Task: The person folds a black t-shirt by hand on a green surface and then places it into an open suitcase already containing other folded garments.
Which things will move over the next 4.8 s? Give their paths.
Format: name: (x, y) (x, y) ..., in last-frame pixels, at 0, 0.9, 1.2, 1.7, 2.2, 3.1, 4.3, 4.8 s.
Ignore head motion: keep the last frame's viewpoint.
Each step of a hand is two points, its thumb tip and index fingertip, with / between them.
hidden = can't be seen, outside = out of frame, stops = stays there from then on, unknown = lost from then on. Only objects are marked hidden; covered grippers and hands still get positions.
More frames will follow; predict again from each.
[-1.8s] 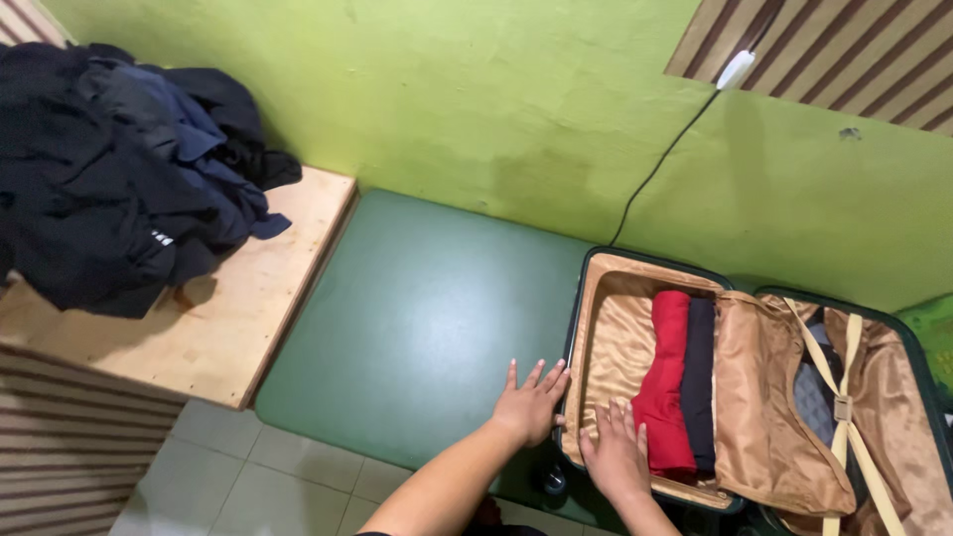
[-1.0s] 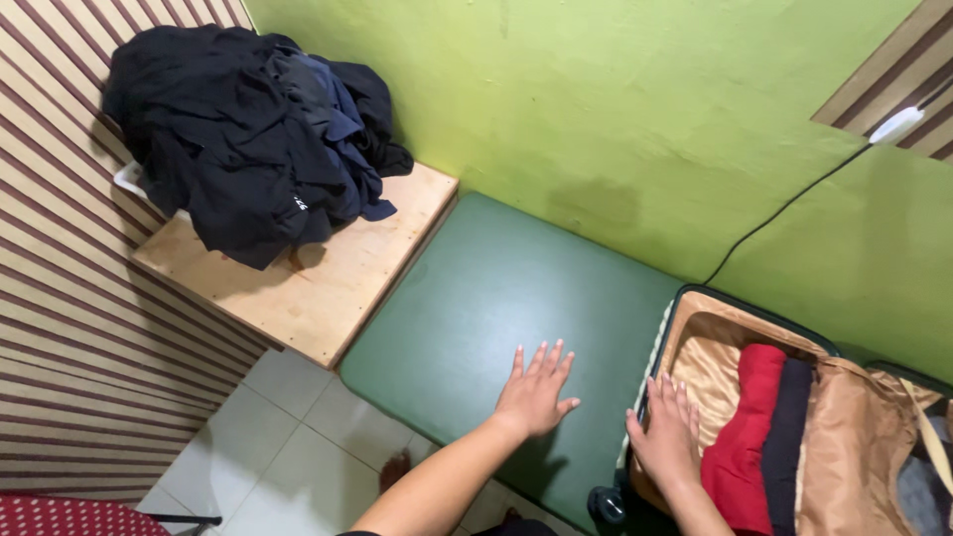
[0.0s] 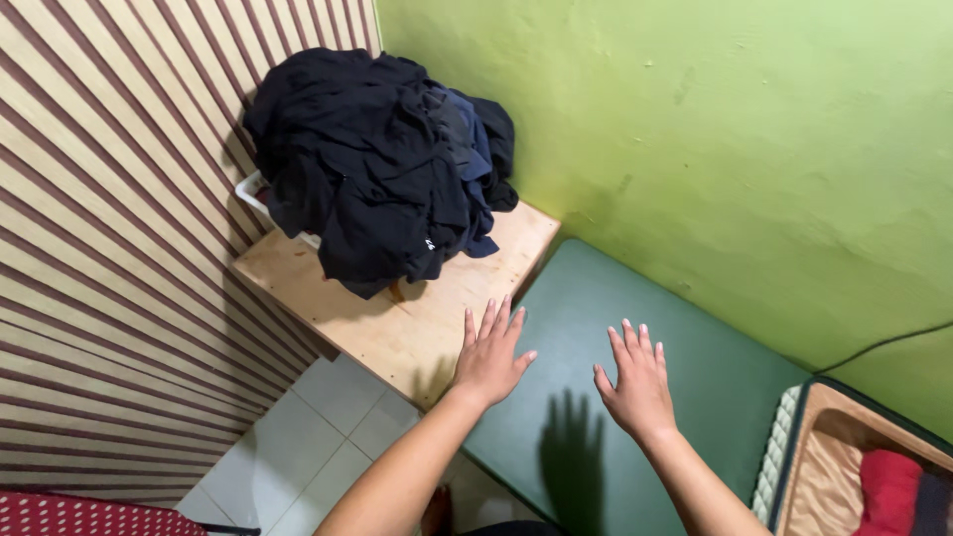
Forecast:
black t-shirt with small colorful logo: (380, 171) (380, 171) (380, 171) (380, 171) (371, 153) (406, 188) (437, 223) (428, 223)
left hand: (532, 356)/(519, 308) (442, 240)/(427, 197) (434, 214)/(428, 178) (414, 189)/(413, 166) (412, 205)/(416, 197) (379, 192)/(357, 165) (422, 216)/(429, 205) (451, 258)/(448, 235)
right hand: (597, 368)/(613, 329) (493, 271)/(500, 231) (468, 247)/(475, 206) (442, 222)/(446, 180) (441, 182)/(451, 172) (452, 207)/(462, 184) (487, 253)/(493, 254) (500, 240)/(497, 237)

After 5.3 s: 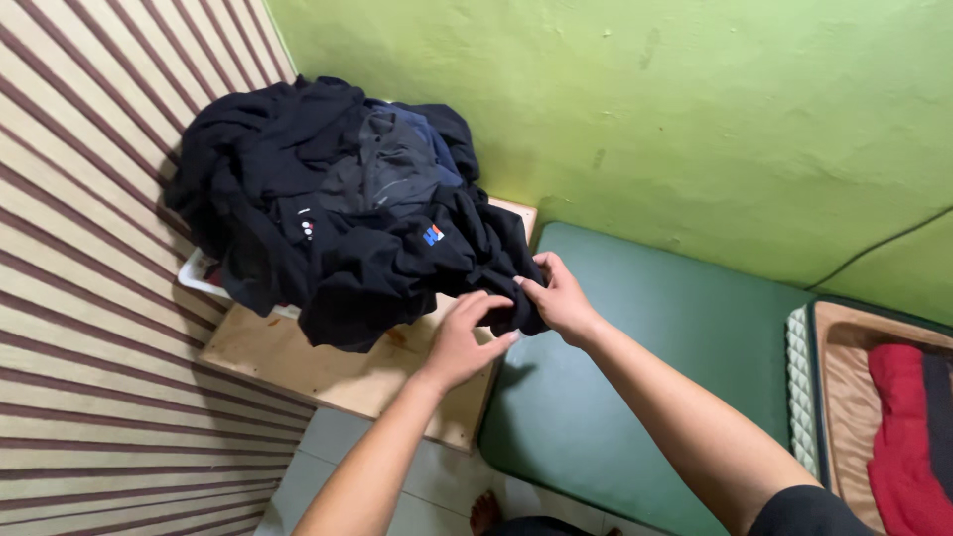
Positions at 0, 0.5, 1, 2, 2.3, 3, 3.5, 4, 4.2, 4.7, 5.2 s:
black t-shirt with small colorful logo: (444, 265) (474, 272) (494, 286) (592, 325) (628, 338) (669, 372) (670, 398) (665, 406) (666, 405) (660, 404) (656, 405)
left hand: (513, 338)/(506, 305) (434, 304)/(445, 284) (457, 308)/(467, 293) (543, 330)/(556, 316) (576, 340)/(590, 329) (625, 371)/(640, 360) (645, 412)/(660, 400) (635, 435)/(654, 414) (637, 446)/(650, 417) (613, 468)/(632, 431) (600, 457)/(629, 432)
right hand: (518, 278)/(523, 268) (562, 286)/(560, 273) (584, 292)/(583, 280) (673, 325)/(673, 319) (708, 341)/(708, 335) (753, 381)/(755, 376) (755, 422)/(760, 420) (749, 436)/(754, 430) (748, 443)/(758, 425) (721, 479)/(729, 436) (721, 482)/(723, 436)

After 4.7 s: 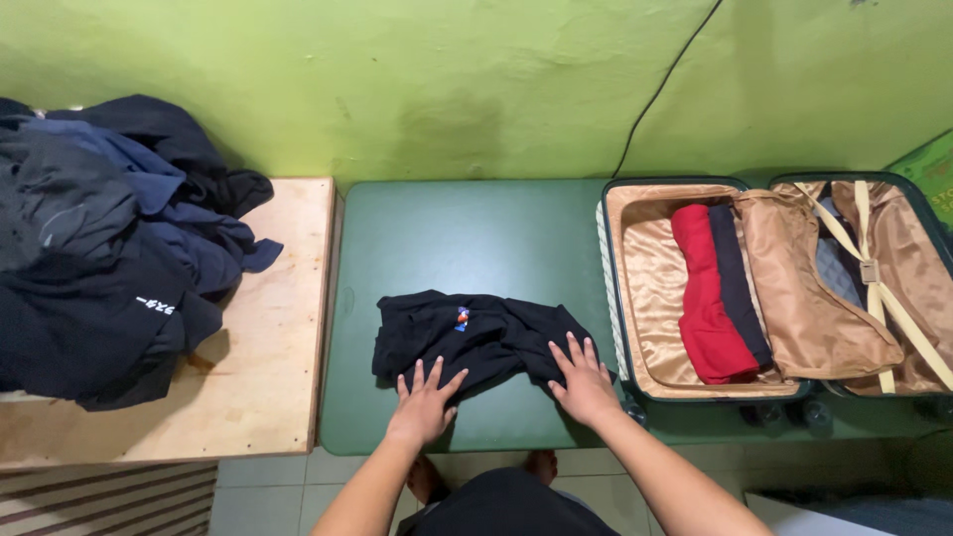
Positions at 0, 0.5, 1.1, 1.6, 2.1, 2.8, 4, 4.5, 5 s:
black t-shirt with small colorful logo: (479, 337) (478, 339) (480, 335) (481, 330) (476, 330) (471, 331) (442, 331) (452, 324) (461, 316)
left hand: (452, 412)/(464, 371) (440, 407)/(463, 372) (425, 383)/(458, 355) (421, 368)/(445, 336) (429, 379)/(434, 341) (436, 382)/(415, 344) (416, 380)/(409, 340) (419, 381)/(412, 340) (425, 385)/(420, 343)
right hand: (550, 385)/(552, 342) (553, 386)/(548, 343) (550, 391)/(550, 349) (526, 403)/(543, 364) (518, 407)/(534, 368) (518, 406)/(530, 366) (467, 309)/(446, 290) (466, 301)/(462, 276) (507, 290)/(494, 264)

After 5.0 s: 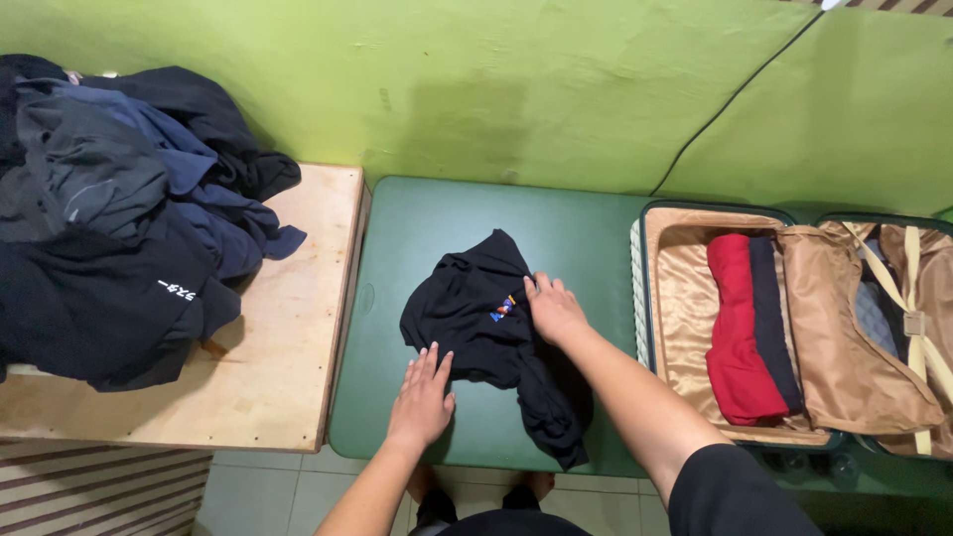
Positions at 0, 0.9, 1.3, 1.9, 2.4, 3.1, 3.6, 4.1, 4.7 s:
black t-shirt with small colorful logo: (491, 328) (520, 331) (525, 333) (529, 332) (528, 336) (524, 340) (516, 345) stops
left hand: (450, 396)/(448, 351) (477, 411)/(474, 366) (505, 424)/(509, 379) (544, 457)/(554, 418) (519, 427)/(525, 417) (471, 397)/(475, 393) (451, 375)/(453, 372) (440, 363)/(441, 347) (487, 414)/(492, 374)
right hand: (541, 304)/(528, 276) (589, 311)/(579, 282) (607, 318)/(594, 287) (622, 321)/(611, 296) (615, 314)/(621, 309) (630, 345)/(630, 337) (614, 383)/(616, 380) (588, 427)/(589, 422) (565, 408)/(578, 398)

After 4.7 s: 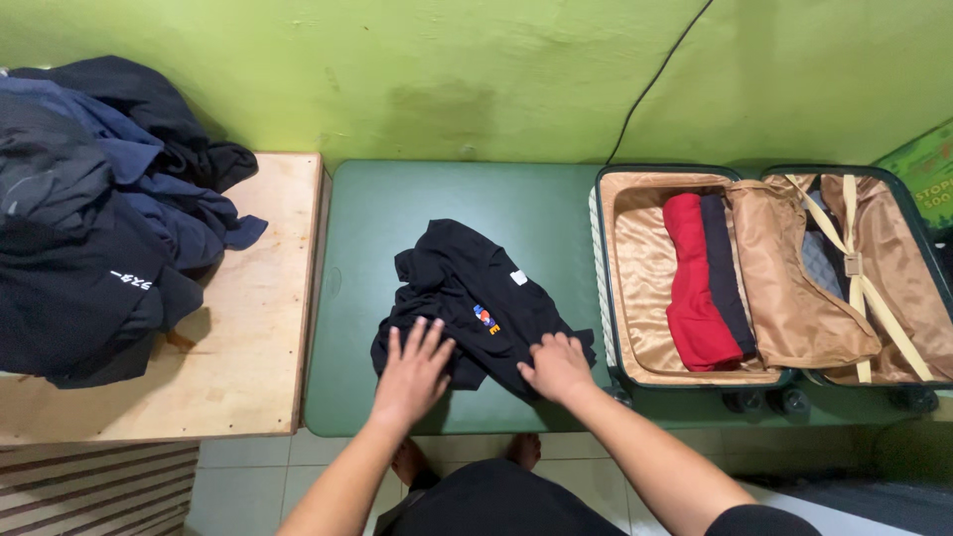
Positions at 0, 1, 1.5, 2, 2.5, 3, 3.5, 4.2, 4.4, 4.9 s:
black t-shirt with small colorful logo: (474, 313) (461, 318) (455, 319) (454, 321) (457, 321) (463, 329) (463, 333) (465, 343) stops
left hand: (446, 377)/(449, 339) (419, 397)/(434, 379) (400, 394)/(409, 380) (388, 382)/(391, 371) (378, 377)/(384, 366) (374, 377)/(384, 363) (375, 383)/(382, 375) (372, 394)/(382, 386) (371, 396)/(381, 389) (373, 415)/(383, 398)
right hand: (522, 367)/(535, 358) (529, 350)/(520, 319) (527, 349)/(522, 320) (536, 355)/(537, 324) (541, 380)/(551, 344) (537, 404)/(554, 368) (545, 441)/(549, 396) (568, 432)/(557, 403) (567, 435)/(558, 406) (579, 422)/(567, 399)

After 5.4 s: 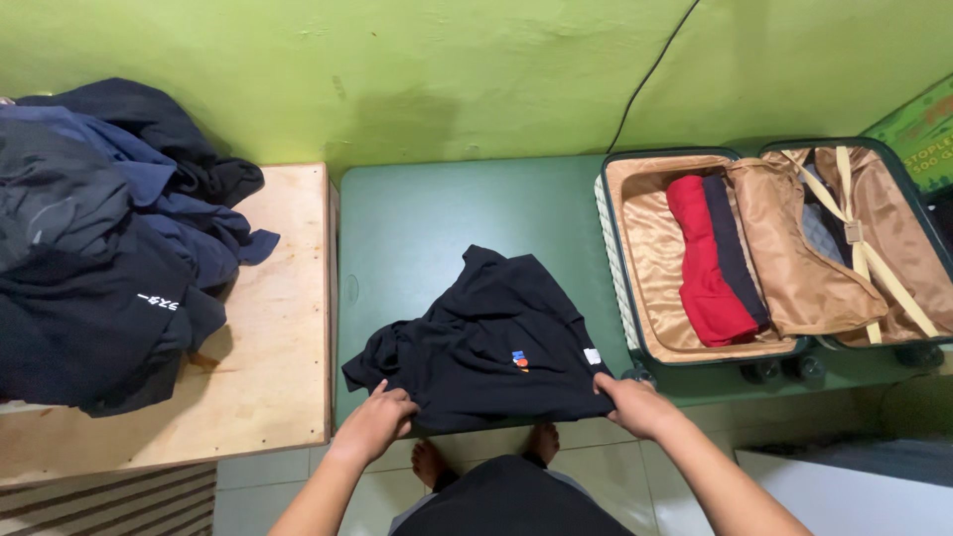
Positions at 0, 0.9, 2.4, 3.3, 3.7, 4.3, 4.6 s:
black t-shirt with small colorful logo: (484, 351) (474, 327) (478, 277) (476, 270) (473, 267) stops
left hand: (405, 422)/(414, 411) (376, 368)/(387, 359) (384, 234)/(385, 231) (396, 218)/(395, 216) (401, 268)/(383, 236) (430, 330)/(417, 296) (431, 342)/(417, 301)
right hand: (611, 416)/(600, 389) (606, 361)/(594, 352) (583, 230)/(577, 218) (559, 206)/(557, 199) (566, 238)/(563, 221) (556, 302)/(558, 281) (556, 312)/(558, 289)

